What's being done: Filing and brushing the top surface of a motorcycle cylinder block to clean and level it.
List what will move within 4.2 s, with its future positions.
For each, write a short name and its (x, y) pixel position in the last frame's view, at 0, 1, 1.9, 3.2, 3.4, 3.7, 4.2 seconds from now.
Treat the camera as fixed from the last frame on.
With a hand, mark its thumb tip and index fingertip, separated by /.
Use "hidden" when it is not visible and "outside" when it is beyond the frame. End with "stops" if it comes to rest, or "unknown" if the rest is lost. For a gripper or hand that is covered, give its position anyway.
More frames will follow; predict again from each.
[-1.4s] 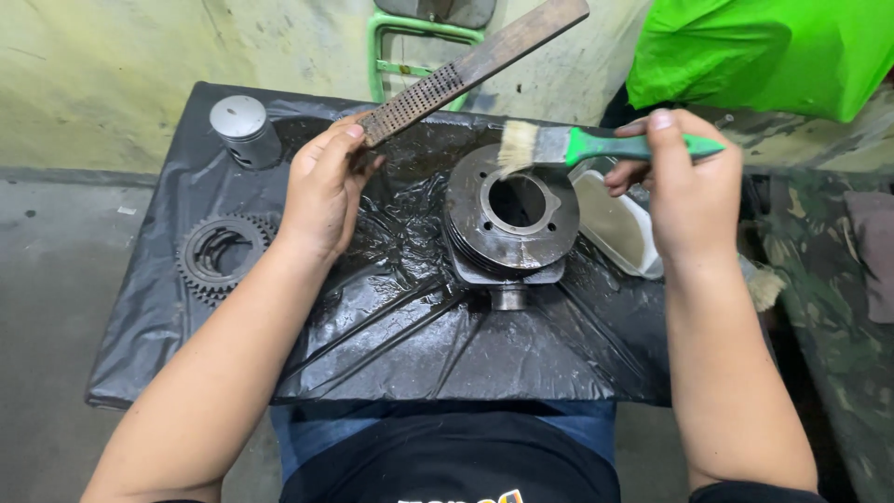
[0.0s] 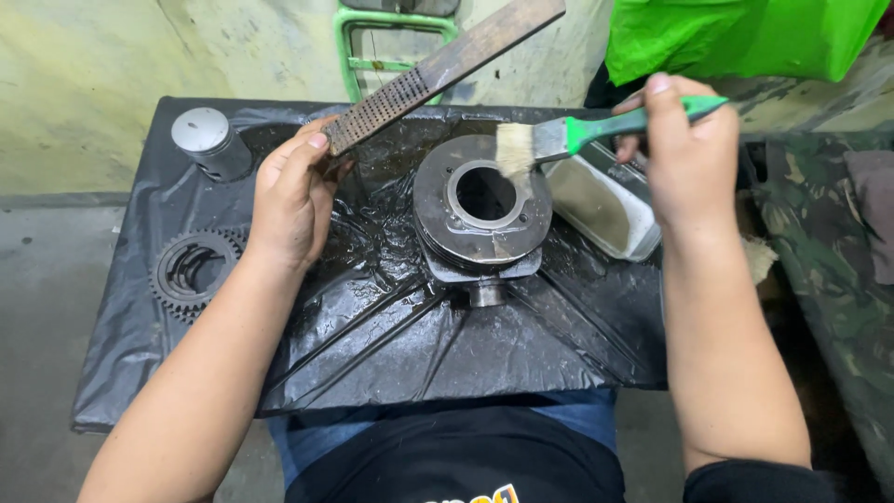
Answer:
long flat metal file: (443, 75) (441, 70) (425, 65) (441, 72) stops
green-handled paintbrush: (606, 130) (620, 194) (512, 168) (523, 183) (586, 201) (638, 158) (530, 140)
right hand: (655, 77)/(630, 111) (656, 135)/(630, 172) (542, 123)/(519, 151) (555, 140)/(535, 169) (620, 146)/(603, 173) (683, 107)/(660, 138) (570, 106)/(545, 128)

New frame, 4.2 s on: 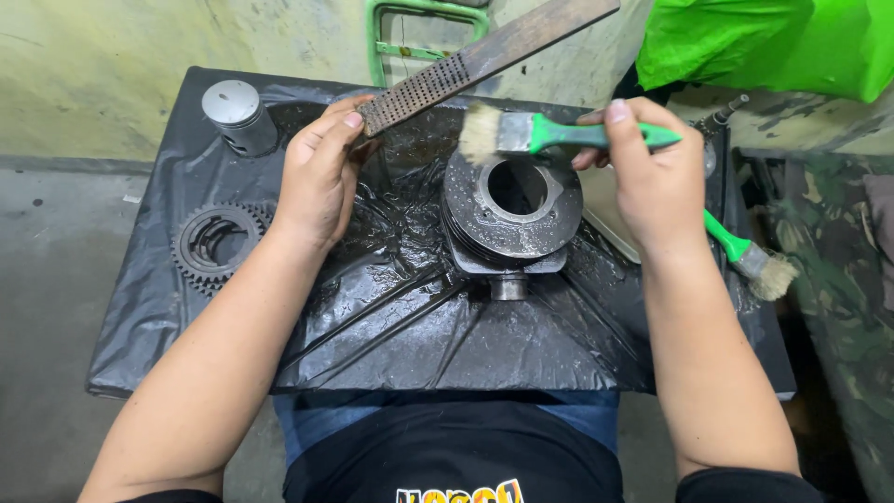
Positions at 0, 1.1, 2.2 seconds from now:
long flat metal file: (486, 57) (498, 83) (530, 181)
green-handled paintbrush: (567, 136) (665, 175) hidden
left hand: (356, 117)/(377, 114) (367, 124)/(387, 124) (436, 185)/(454, 164)
right hand: (614, 104)/(584, 125) (705, 148)/(723, 159) (620, 174)/(597, 169)

